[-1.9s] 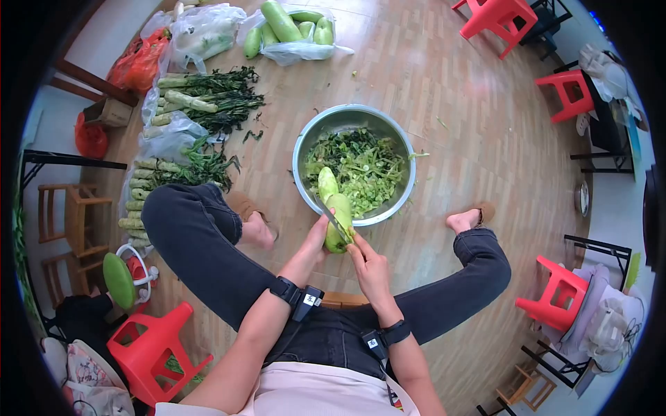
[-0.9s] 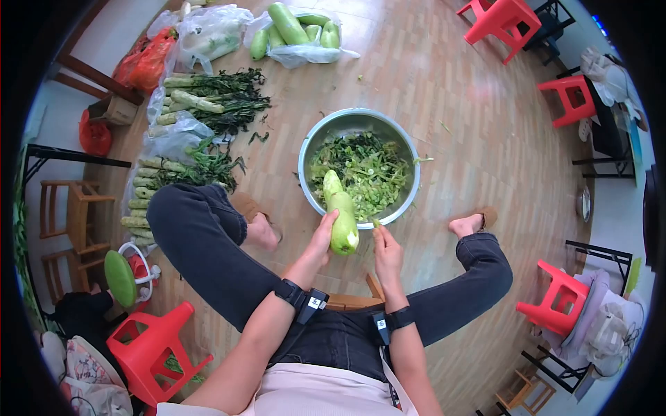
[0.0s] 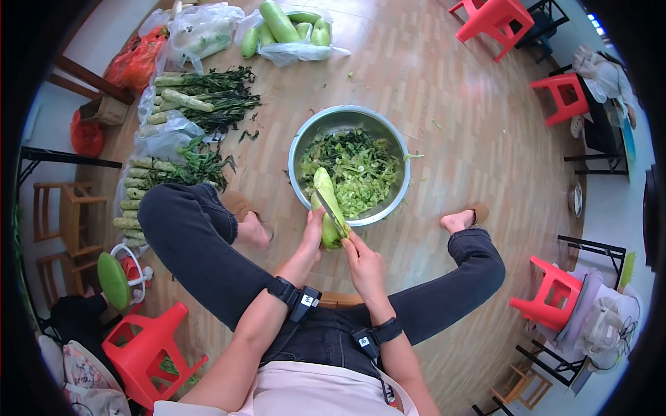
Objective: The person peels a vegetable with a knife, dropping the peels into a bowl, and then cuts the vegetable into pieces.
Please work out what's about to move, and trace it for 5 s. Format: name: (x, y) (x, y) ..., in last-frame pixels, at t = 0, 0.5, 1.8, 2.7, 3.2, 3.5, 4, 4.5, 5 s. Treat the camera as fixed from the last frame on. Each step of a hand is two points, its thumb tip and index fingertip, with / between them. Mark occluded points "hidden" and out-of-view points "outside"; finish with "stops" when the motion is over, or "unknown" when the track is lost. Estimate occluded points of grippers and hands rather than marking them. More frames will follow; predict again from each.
green gourd: (329, 219) (321, 214) (330, 220) (340, 221) (351, 210) stops
metal knife: (333, 216) (340, 210) (333, 217) (362, 227) (365, 225) (361, 218) (346, 205) (340, 201) (365, 211)
left hand: (319, 208)/(331, 210) (318, 204)/(312, 203) (316, 207)/(333, 212) (330, 208)/(347, 215) (337, 220)/(343, 225) (330, 214)/(332, 226) (330, 207)/(344, 216) stops
right hand: (347, 243)/(350, 232) (351, 231)/(345, 227) (347, 241)/(350, 227) (365, 235)/(370, 222) (367, 240)/(373, 230) (365, 236)/(370, 227) (357, 221)/(358, 216) (350, 217)/(352, 208) (372, 213)/(360, 219)

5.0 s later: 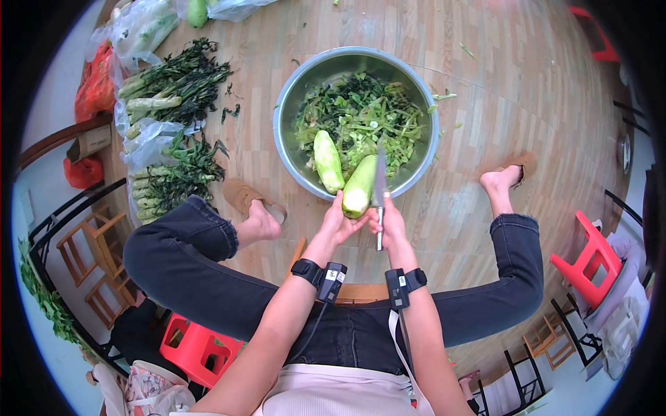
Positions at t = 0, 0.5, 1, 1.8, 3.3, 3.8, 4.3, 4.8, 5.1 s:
green gourd: (360, 186) (372, 183) (359, 216) (326, 227) (320, 226) (321, 226) (323, 228) (323, 221) (323, 222)
metal knife: (380, 191) (385, 185) (355, 219) (355, 232) (313, 238) (316, 235) (330, 226) (318, 240) (315, 235)
left hand: (339, 192)/(359, 195) (364, 173)/(380, 185) (347, 210)/(364, 213) (311, 225)/(336, 222) (303, 229)/(325, 227) (305, 227)/(329, 228) (305, 228)/(335, 230) (304, 226)/(333, 226) (305, 227)/(333, 224)
right hand: (389, 194)/(373, 204) (393, 205)/(387, 197) (375, 247)/(376, 229) (356, 246)/(356, 226) (332, 259)/(331, 244) (330, 253)/(332, 236) (337, 243)/(342, 223) (335, 266)/(336, 246) (335, 261)/(337, 241)

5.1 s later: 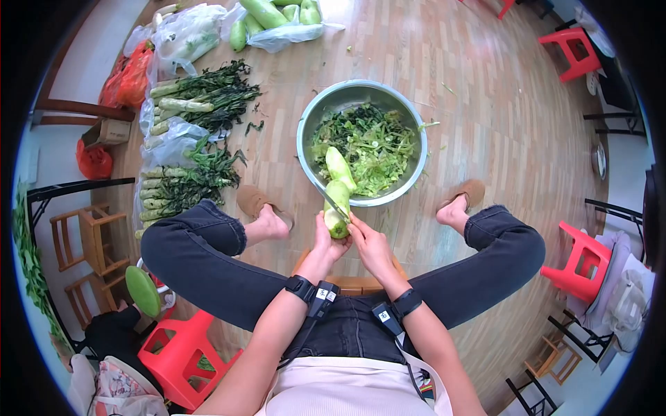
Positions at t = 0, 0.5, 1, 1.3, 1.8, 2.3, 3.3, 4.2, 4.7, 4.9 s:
metal knife: (334, 205) (357, 209) (337, 208) (333, 206) (355, 205) (332, 208) (347, 205) (330, 209) stops
right hand: (351, 227)/(352, 214) (366, 215)/(352, 219) (353, 226)/(352, 217) (350, 224)/(350, 215) (361, 212)/(349, 217) (349, 223)/(349, 213) (356, 209)/(345, 219) (344, 227)/(344, 216) (340, 220)/(340, 208) unknown

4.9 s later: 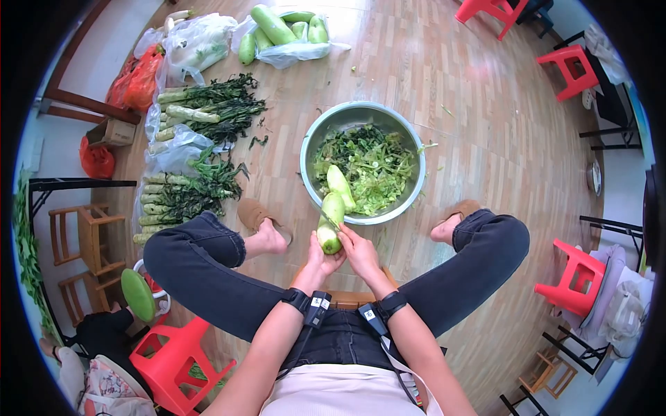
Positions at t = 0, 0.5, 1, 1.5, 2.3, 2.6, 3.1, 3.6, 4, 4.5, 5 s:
green gourd: (331, 222) (331, 225) (333, 226) (333, 225) (335, 224) (336, 225) (355, 215) (355, 234) (327, 225) (341, 239) (341, 238)
metal knife: (327, 223) (323, 227) (329, 226) (336, 224) (333, 230) (344, 228) (392, 211) (393, 206) (375, 213) (343, 209) (345, 206)
left hand: (312, 232)/(336, 231) (313, 226)/(331, 227) (317, 226)/(334, 227) (315, 227)/(333, 229) (318, 226)/(336, 228) (321, 225)/(335, 228) (329, 220)/(336, 210) (324, 243)/(333, 215) (322, 215)/(332, 202) (355, 234)/(339, 216) (355, 235)/(341, 216)

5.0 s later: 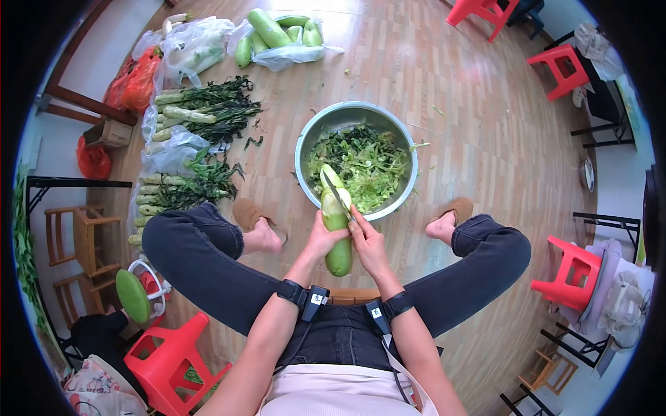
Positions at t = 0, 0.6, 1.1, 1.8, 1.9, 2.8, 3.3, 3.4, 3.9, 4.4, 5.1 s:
metal knife: (339, 200) (349, 195) (339, 202) (341, 211) (342, 210) (342, 198) (355, 200) (346, 197) (344, 197) (342, 196) (357, 193)
right hand: (352, 226)/(354, 209) (360, 219)/(360, 206) (352, 227)/(355, 207) (351, 226)/(354, 207) (352, 226)/(356, 207) (356, 224)/(359, 204) (359, 220)/(357, 205) (357, 221)/(357, 203) (357, 222)/(359, 205) (357, 221)/(360, 202) (368, 210)/(356, 207)

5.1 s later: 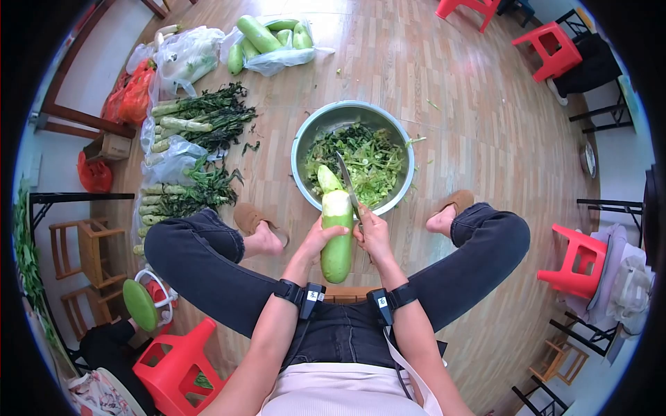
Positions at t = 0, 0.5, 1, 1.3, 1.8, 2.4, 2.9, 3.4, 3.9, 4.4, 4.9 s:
green gourd: (336, 236) (345, 237) (347, 241) (350, 241) (348, 236) (347, 239) (343, 237) (340, 235) (337, 232) (340, 235) (341, 235)
metal knife: (351, 191) (366, 201) (352, 199) (355, 196) (366, 191) (356, 194) (357, 194) (363, 204) (374, 205) (352, 194) (360, 200)
left hand: (345, 229)/(344, 213) (353, 221)/(352, 210) (356, 222)/(361, 219) (358, 220)/(366, 226) (354, 218)/(358, 215) (358, 222)/(356, 212) (358, 226)/(350, 208) (358, 226)/(340, 206) (351, 221)/(337, 202) (349, 216)/(352, 213) (350, 218)/(350, 213)
right hand: (362, 207)/(351, 205) (372, 215)/(363, 208) (369, 228)/(378, 204) (371, 222)/(377, 202) (379, 208)/(367, 205) (369, 216)/(377, 199) (369, 216)/(373, 203) (366, 210)/(362, 204) (384, 207)/(362, 213) (365, 218)/(368, 203) (365, 210)/(363, 203)

